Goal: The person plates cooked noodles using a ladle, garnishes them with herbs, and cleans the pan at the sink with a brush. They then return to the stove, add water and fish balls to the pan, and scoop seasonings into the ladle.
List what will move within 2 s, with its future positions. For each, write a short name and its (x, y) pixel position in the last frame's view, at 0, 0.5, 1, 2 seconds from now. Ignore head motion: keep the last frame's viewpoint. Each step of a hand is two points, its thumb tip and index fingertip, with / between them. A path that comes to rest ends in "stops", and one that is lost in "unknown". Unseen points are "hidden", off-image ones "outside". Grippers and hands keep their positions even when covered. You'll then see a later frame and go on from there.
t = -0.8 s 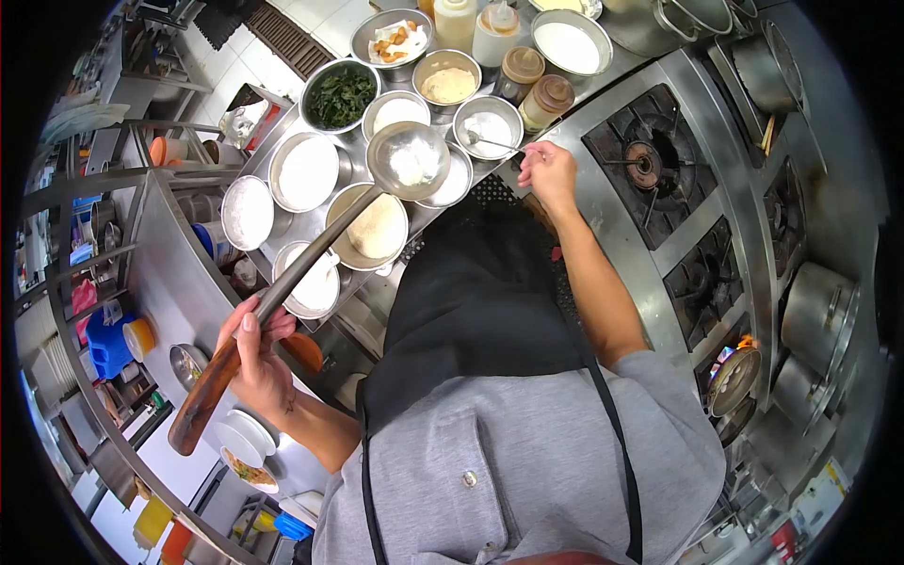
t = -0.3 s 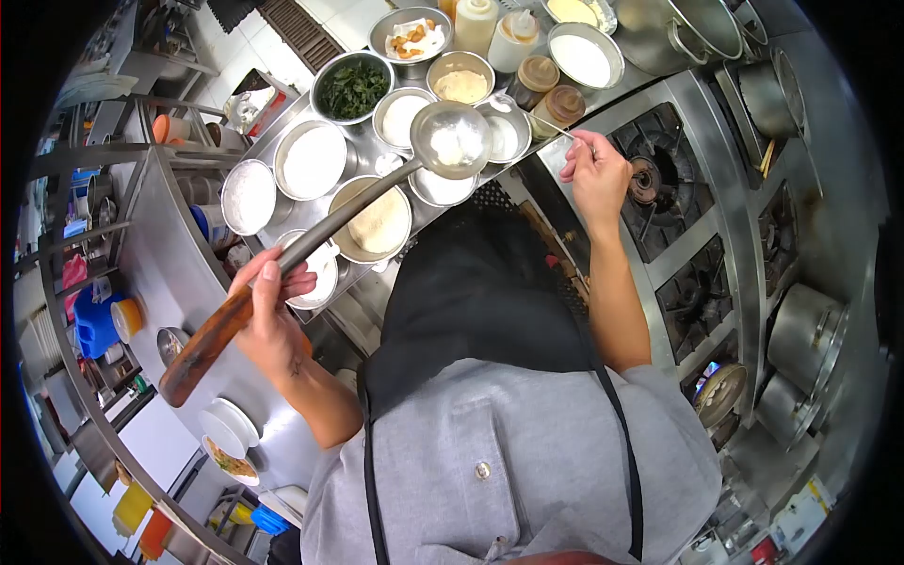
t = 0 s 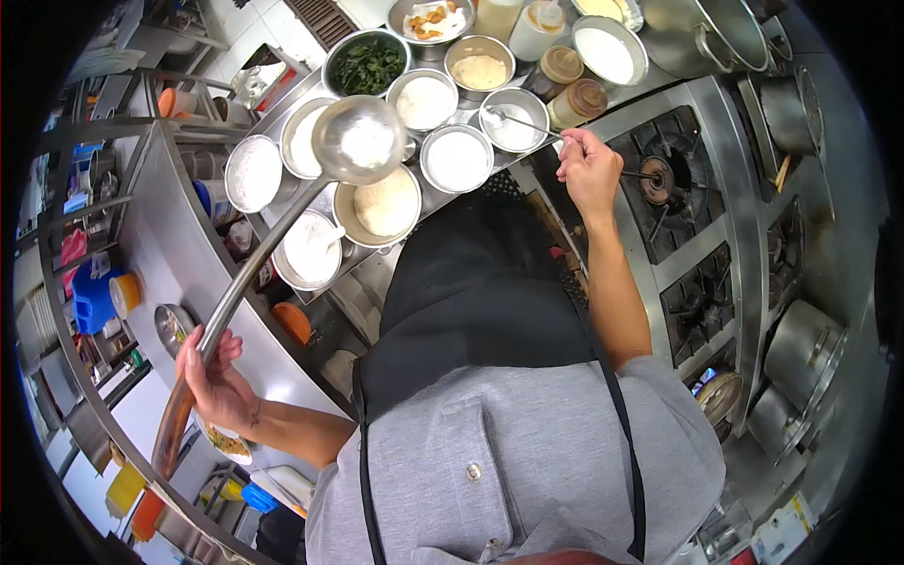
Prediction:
metal ladle with wooden handle: (263, 251) (256, 290) (283, 285) (697, 432)
long thin metal spoon: (544, 131) (493, 165) (512, 142) (568, 295)
left hand: (187, 352)/(196, 325) (198, 379)/(203, 357) (225, 362)/(226, 339) (595, 352)/(604, 326)
right hand: (567, 138)/(559, 137) (512, 161)/(506, 163) (554, 145)/(544, 144) (699, 425)/(700, 417)

